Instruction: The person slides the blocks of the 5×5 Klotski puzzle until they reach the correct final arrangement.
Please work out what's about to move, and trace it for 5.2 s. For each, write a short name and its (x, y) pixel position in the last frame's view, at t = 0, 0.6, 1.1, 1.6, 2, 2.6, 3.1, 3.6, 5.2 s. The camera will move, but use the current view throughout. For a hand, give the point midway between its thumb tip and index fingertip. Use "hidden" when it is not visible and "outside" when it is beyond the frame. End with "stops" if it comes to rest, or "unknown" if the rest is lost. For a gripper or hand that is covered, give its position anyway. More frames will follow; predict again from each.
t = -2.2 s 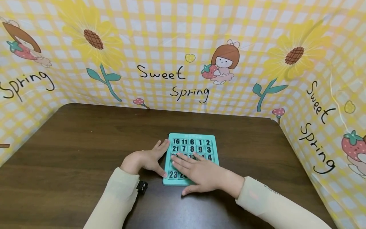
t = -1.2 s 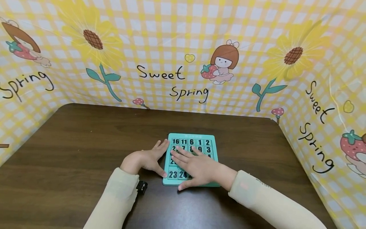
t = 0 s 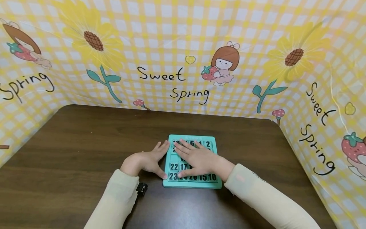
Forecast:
teal number tile 16: (176, 142) (176, 142) (176, 143) (176, 143) (176, 148) stops
teal number tile 11: (184, 143) (184, 143) (184, 143) (184, 143) (184, 143) (184, 143) (184, 143) (177, 143) (176, 144)

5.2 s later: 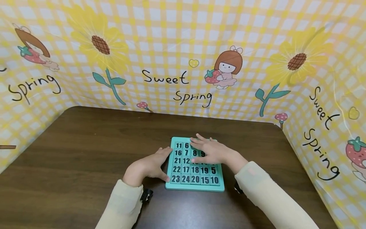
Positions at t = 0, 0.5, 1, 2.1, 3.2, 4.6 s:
teal number tile 1: hidden (203, 146) (199, 146) (195, 146) stops

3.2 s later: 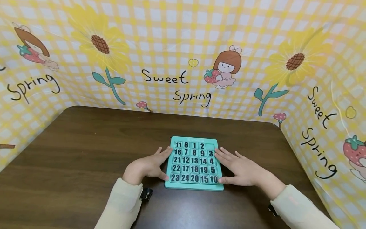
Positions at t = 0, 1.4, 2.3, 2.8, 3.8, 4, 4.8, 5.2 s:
teal number tile 4: (212, 161) (212, 161) (212, 161) (212, 157) (211, 153) stops
teal number tile 5: (213, 170) (213, 170) (213, 170) (213, 170) (213, 169) (213, 168) (212, 161) (212, 161)
right hand: (209, 165) (210, 171) (209, 170) (207, 167) (211, 180) (211, 180) (209, 173) (212, 188)

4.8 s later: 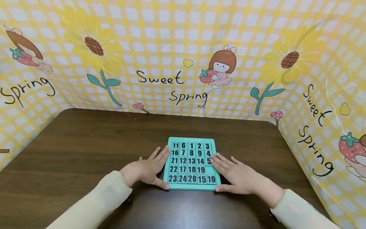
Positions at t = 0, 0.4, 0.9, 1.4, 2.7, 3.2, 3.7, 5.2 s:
teal number tile 10: (212, 179) (212, 179) (211, 175) hidden (210, 169) stops
teal number tile 15: (202, 179) (202, 179) (202, 179) (202, 179) (211, 179) hidden hidden hidden
right hand: (206, 173) (209, 189) (209, 191) unknown

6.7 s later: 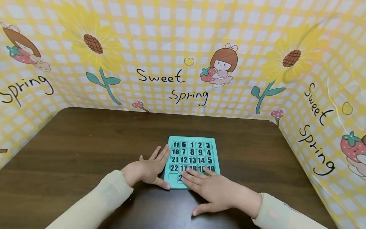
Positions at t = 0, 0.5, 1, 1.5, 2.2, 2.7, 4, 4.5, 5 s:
teal number tile 22: (174, 168) (174, 168) (174, 169) (173, 176) stops
teal number tile 21: (175, 160) (175, 160) (175, 160) (175, 160) (175, 160) hidden (174, 169) stops
right hand: (180, 193) (180, 188) (173, 180) (171, 188) (172, 176) unknown

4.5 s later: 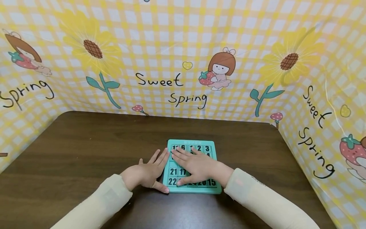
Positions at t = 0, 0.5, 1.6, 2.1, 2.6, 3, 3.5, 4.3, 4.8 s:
teal number tile 11: (175, 148) (175, 148) (175, 149) (175, 152) (175, 155) stops
teal number tile 6: (183, 148) (183, 148) (183, 148) (183, 148) (182, 147) hidden hidden (175, 147) (175, 147)

